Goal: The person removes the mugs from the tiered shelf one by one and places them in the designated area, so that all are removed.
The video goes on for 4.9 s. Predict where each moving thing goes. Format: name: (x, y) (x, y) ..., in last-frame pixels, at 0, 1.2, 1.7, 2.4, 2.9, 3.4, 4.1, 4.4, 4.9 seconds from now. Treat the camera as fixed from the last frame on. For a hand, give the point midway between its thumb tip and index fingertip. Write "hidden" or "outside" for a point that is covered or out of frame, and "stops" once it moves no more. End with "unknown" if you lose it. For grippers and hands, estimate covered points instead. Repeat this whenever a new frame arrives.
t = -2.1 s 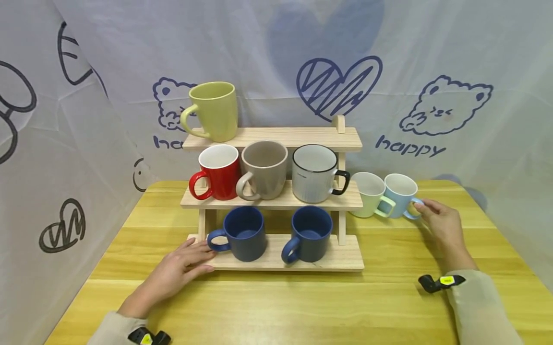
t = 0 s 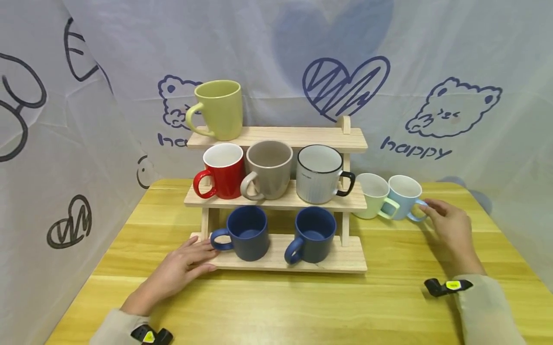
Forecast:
right hand: (415, 200) (397, 181) (370, 166) (318, 143) (291, 140) (261, 137) (211, 125) (192, 120) (187, 123)

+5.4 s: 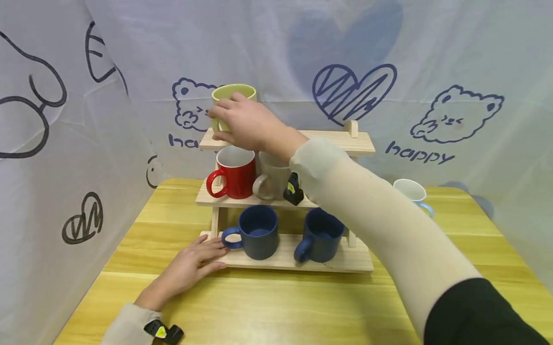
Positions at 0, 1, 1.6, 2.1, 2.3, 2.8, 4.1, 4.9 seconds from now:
large yellow-green mug: (234, 110) (239, 114) (244, 114) (248, 115) (249, 115) (252, 115) (295, 101) (347, 97)
right hand: (213, 129) (238, 124) (258, 125) (269, 123) (269, 123) (274, 121) (320, 105) (371, 103)

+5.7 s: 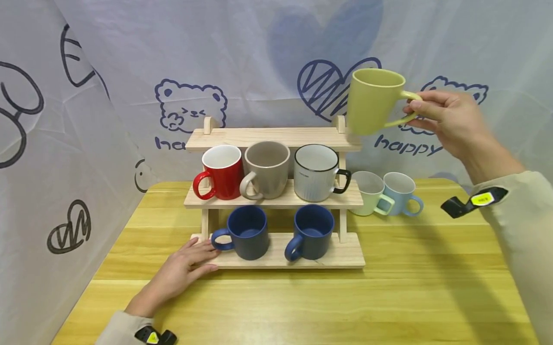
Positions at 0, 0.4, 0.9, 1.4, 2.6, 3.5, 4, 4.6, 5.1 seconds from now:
large yellow-green mug: (373, 101) (393, 108) (419, 122) (435, 140) (442, 167) (441, 178) (437, 185) (433, 190) (432, 190)
right hand: (397, 106) (417, 114) (441, 131) (457, 150) (459, 176) (456, 187) (450, 194) (445, 198) (445, 202)

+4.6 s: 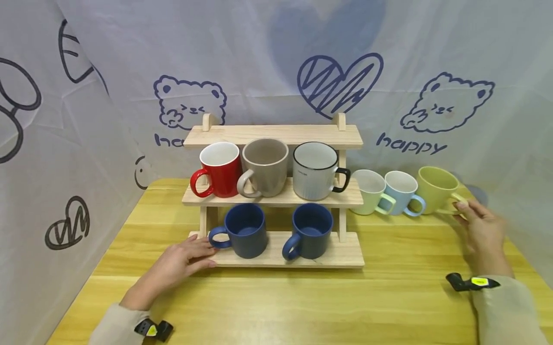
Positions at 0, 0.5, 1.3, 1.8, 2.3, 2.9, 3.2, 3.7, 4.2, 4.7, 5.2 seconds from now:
right hand: (448, 197) (447, 202) (447, 199) (446, 198) (448, 198) (452, 193) (449, 189) (427, 188) (405, 191) (380, 193) (358, 183)

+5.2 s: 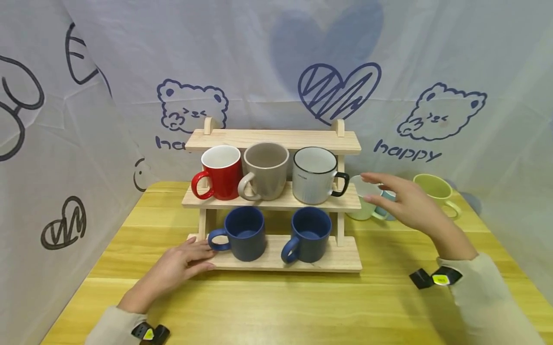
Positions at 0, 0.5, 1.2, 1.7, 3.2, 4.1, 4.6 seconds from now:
white mug with black rim and handle: (314, 175) (314, 175) (315, 174) (315, 175) (340, 182) (379, 181) (414, 174)
right hand: (356, 187) (342, 181) (334, 181) (332, 181) (359, 177) (399, 177) (434, 174)

